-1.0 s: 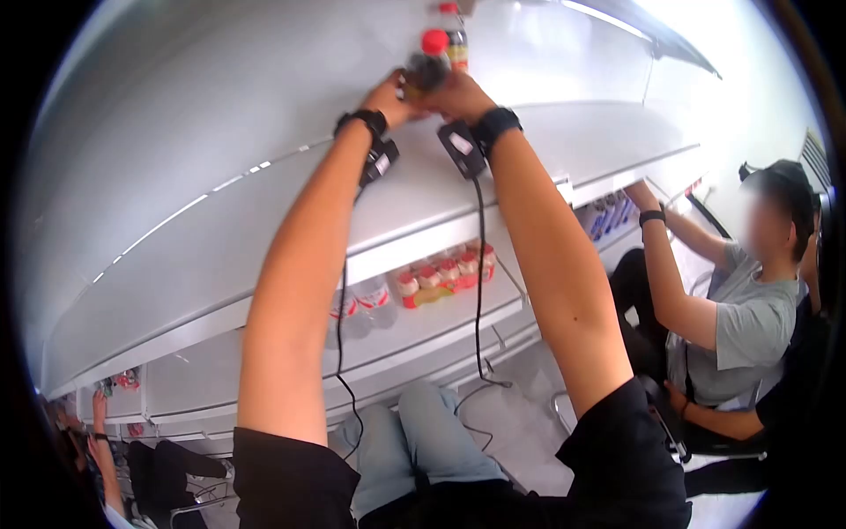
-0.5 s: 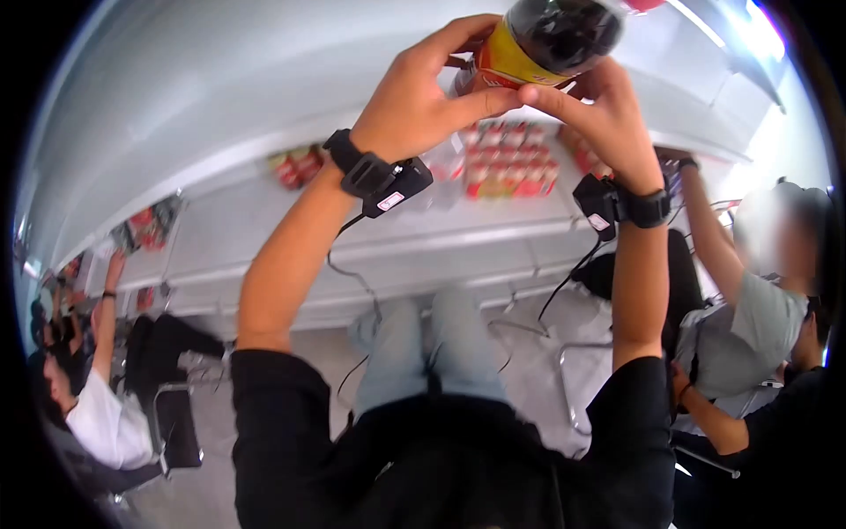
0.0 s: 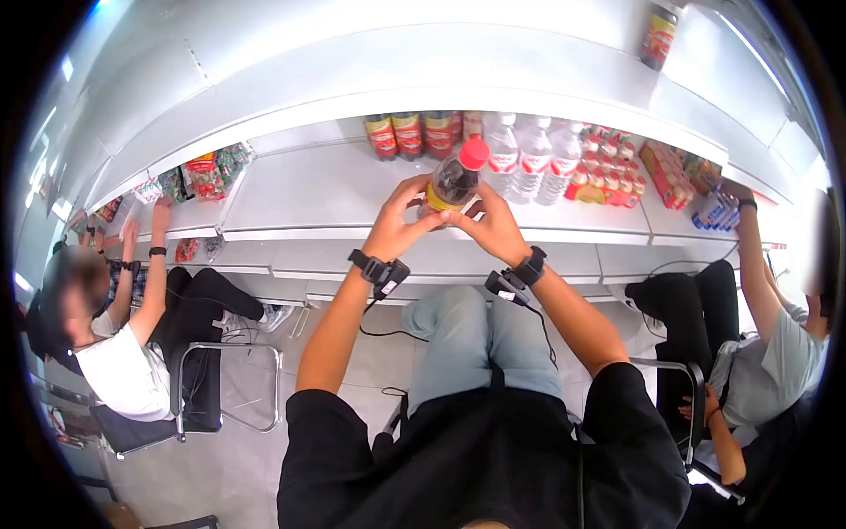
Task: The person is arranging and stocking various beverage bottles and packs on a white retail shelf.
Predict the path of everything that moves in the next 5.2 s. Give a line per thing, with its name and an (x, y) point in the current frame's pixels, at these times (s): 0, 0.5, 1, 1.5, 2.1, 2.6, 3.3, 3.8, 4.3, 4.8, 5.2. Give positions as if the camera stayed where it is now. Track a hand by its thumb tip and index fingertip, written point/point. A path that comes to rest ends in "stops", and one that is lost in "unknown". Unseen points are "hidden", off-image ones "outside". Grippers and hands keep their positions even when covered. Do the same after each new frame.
dark drink bottle with red cap and red-yellow label: (452, 183) (427, 152) (430, 151) stops
dark drink bottle with red cap and red-yellow label: (658, 37) (658, 37) (658, 37) (658, 37) (658, 37) (664, 24) (682, 20) (538, 171) (390, 162) (397, 147) (396, 144)
left hand: (444, 216)/(432, 174) (426, 177)/(415, 153) (423, 168)/(414, 157) (511, 196)/(516, 177) (642, 10)/(621, 1) (662, 42)/(657, 25) (684, 43)/(666, 11) (533, 214)/(518, 138) (400, 190)/(383, 161) (400, 172)/(387, 157) (396, 169)/(385, 157)
right hand: (445, 216)/(458, 184) (431, 176)/(446, 147) (439, 170)/(448, 162) (562, 160)/(548, 141) (671, 40)/(670, 35) (671, 39)/(675, 36) (680, 33)/(685, 28) (528, 218)/(556, 151) (390, 185)/(410, 153) (466, 216)/(460, 210) (499, 203)/(498, 203)

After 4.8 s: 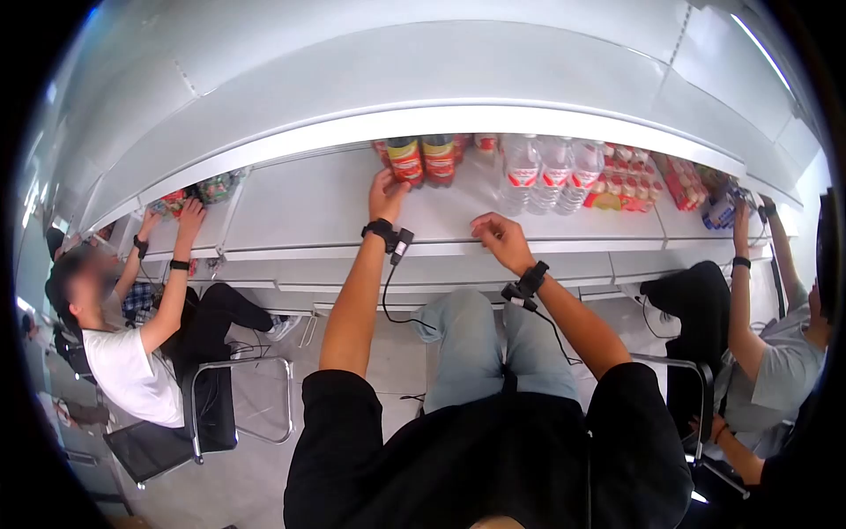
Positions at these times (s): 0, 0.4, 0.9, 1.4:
left hand: (408, 184)/(394, 168) (404, 180)/(390, 168) (387, 179)/(379, 174) (521, 200)/(500, 172)
right hand: (482, 233)/(475, 226) (516, 218)/(515, 217) (528, 219)/(527, 223) (530, 217)/(531, 203)

